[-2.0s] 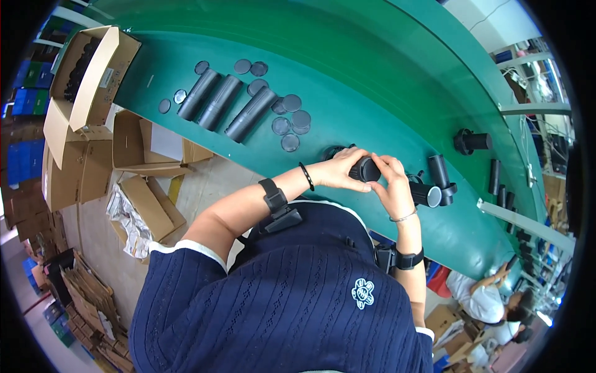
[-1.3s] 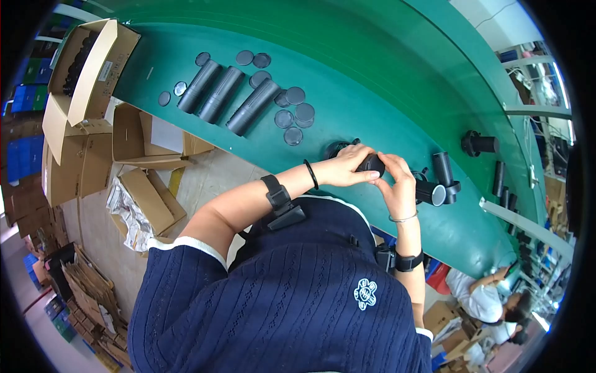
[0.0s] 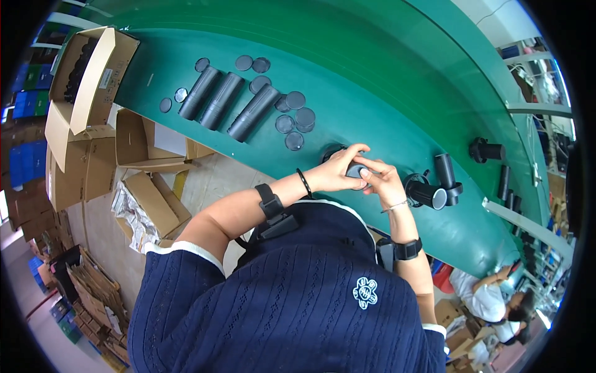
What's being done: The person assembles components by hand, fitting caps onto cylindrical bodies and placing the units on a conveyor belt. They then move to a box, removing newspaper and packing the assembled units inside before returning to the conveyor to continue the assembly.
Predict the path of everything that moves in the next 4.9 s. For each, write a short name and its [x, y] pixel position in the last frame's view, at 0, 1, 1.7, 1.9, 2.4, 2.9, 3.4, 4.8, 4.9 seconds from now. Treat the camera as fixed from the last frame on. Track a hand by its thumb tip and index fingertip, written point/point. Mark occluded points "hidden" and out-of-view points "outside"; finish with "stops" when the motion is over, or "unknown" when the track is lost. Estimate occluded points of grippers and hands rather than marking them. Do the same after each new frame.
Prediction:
black cylindrical microphone body with ring mount: [343, 164] [494, 152] stops
black cylindrical microphone body with ring mount: [425, 193] [425, 193] [302, 139] [267, 134] [314, 156] [357, 176] stops
round black cap: [358, 171] [509, 158] stops
round black cap: [304, 117] hidden hidden hidden [357, 122] [393, 166] [394, 169] [374, 205] [374, 205]
left hand: [364, 183]/[368, 149] [325, 130]/[323, 111] [315, 129]/[311, 106] [263, 112]/[267, 103] [326, 170]/[331, 133] [362, 197]/[379, 164] [364, 199]/[382, 167] [362, 193]/[360, 179] [361, 193]/[360, 179]
right hand: [362, 169]/[357, 157] [443, 133]/[457, 119] [354, 121]/[352, 108] [316, 123]/[304, 112] [360, 124]/[354, 122] [396, 160]/[392, 153] [402, 166]/[391, 154] [367, 216]/[366, 183] [367, 217]/[366, 184]

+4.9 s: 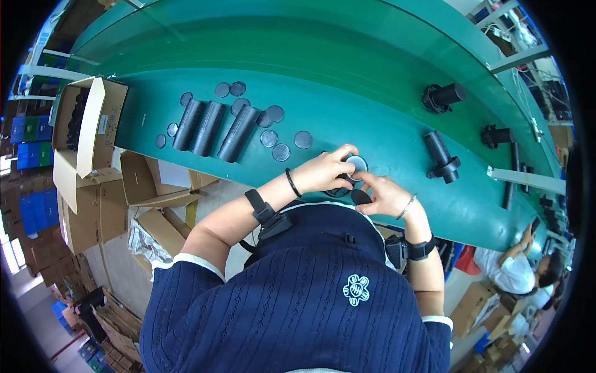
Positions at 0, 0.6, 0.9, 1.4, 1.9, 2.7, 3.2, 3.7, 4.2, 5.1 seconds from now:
round black cap: [361, 197] [359, 197] [362, 196] [367, 191] [372, 173] [372, 193] [372, 192] [387, 167] [366, 167] [367, 168]
left hand: [350, 189]/[346, 175] [346, 189]/[342, 176] [346, 186]/[344, 174] [342, 182]/[342, 175] [345, 178]/[354, 145] [357, 188]/[364, 159] [361, 186]/[365, 165] [356, 185]/[360, 153] [367, 190]/[367, 154] [368, 179]/[367, 160]
right hand: [360, 210]/[354, 178] [359, 212]/[351, 181] [361, 209]/[352, 173] [368, 203]/[357, 172] [374, 192]/[367, 160] [376, 204]/[361, 173] [381, 199]/[361, 175] [402, 174]/[384, 148] [371, 182]/[369, 155] [366, 185]/[365, 158]

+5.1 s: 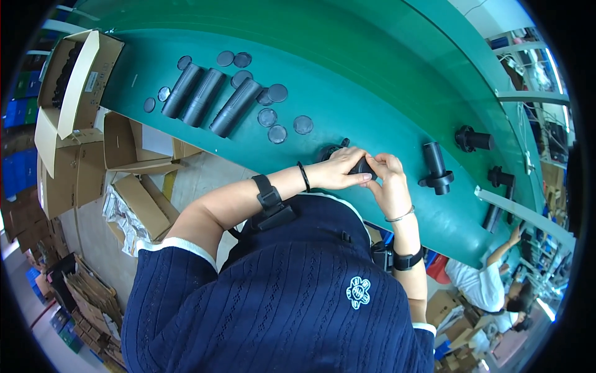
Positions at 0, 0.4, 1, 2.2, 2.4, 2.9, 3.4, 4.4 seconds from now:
black cylindrical microphone body with ring mount: [348, 162] [347, 161] [340, 159] [356, 158] [352, 158] [359, 166] [362, 170] [361, 164]
round black cap: [369, 167] [366, 166] [355, 167] [371, 155] [366, 159] [377, 165] [381, 164] [376, 156]
left hand: [368, 179]/[368, 159] [367, 178]/[367, 159] [357, 183]/[363, 145] [361, 178]/[361, 147] [359, 178]/[360, 149] [360, 178]/[366, 149] [361, 179]/[367, 142] [360, 174]/[361, 141]
right hand: [365, 184]/[369, 157] [361, 182]/[366, 156] [355, 167]/[350, 156] [358, 174]/[367, 146] [367, 161]/[362, 147] [357, 182]/[368, 149] [365, 171]/[371, 146] [347, 169]/[364, 138]

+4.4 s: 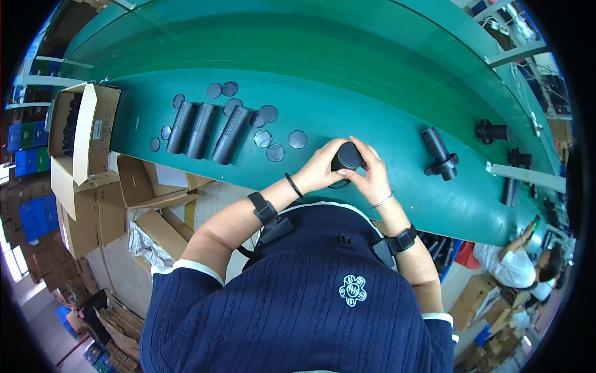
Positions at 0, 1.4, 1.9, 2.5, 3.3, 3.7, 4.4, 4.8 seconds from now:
black cylindrical microphone body with ring mount: [343, 166] [345, 169] [444, 81] [450, 85] stops
black cylindrical microphone body with ring mount: [440, 154] [440, 154] [430, 152] [418, 150] [343, 155] [346, 147] [245, 156] [241, 163]
round black cap: [350, 156] [353, 167] [465, 79] stops
round black cap: [297, 139] [297, 139] [297, 139] [297, 139] [297, 139] [297, 139] [297, 139] [310, 130]
left hand: [354, 175]/[350, 143] [353, 180]/[356, 150] [326, 145]/[324, 125] [341, 153]/[342, 142] [350, 163]/[347, 151] [361, 146]/[349, 116] [226, 134]/[234, 121] [240, 140]/[244, 127]
right hand: [341, 173]/[351, 139] [346, 179]/[354, 148] [427, 75]/[444, 68] [411, 157]/[416, 134] [360, 161]/[356, 150] [368, 145]/[364, 122] [319, 146]/[314, 135] [314, 143]/[311, 120]

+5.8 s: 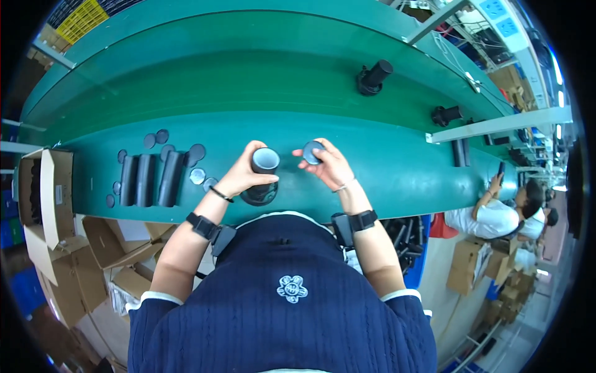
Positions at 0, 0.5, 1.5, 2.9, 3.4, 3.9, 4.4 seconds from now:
black cylindrical microphone body with ring mount: [262, 175] [269, 171] stops
round black cap: [314, 153] [316, 158] [291, 169] [289, 169] [306, 183] [289, 168] [291, 169]
left hand: [277, 179]/[270, 151] [280, 176]/[281, 150] [298, 179]/[292, 158] [296, 183]/[292, 159] [293, 189]/[291, 163] [294, 187]/[290, 159] [294, 178]/[291, 161]
right hand: [315, 151]/[306, 144] [326, 157]/[311, 143] [297, 182]/[291, 158] [298, 181]/[290, 159] [318, 190]/[292, 170] [297, 180]/[288, 157] [292, 182]/[285, 159]

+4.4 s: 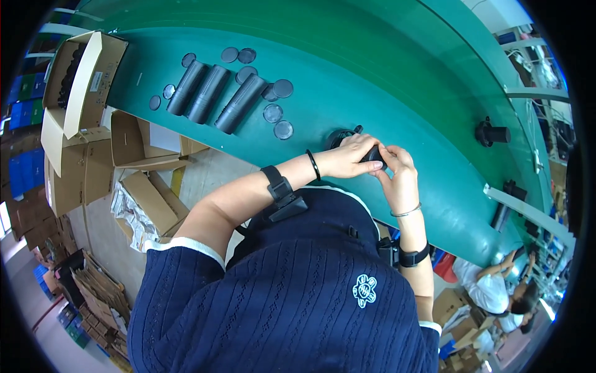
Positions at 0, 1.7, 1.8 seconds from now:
black cylindrical microphone body with ring mount: [357, 149] [466, 102] [466, 102]
round black cap: [378, 157] [477, 99] [477, 99]
left hand: [380, 168]/[380, 147] [329, 128]/[333, 125] [335, 132]/[338, 129]
right hand: [375, 171]/[381, 145] [457, 168]/[452, 161] [446, 181]/[442, 174]

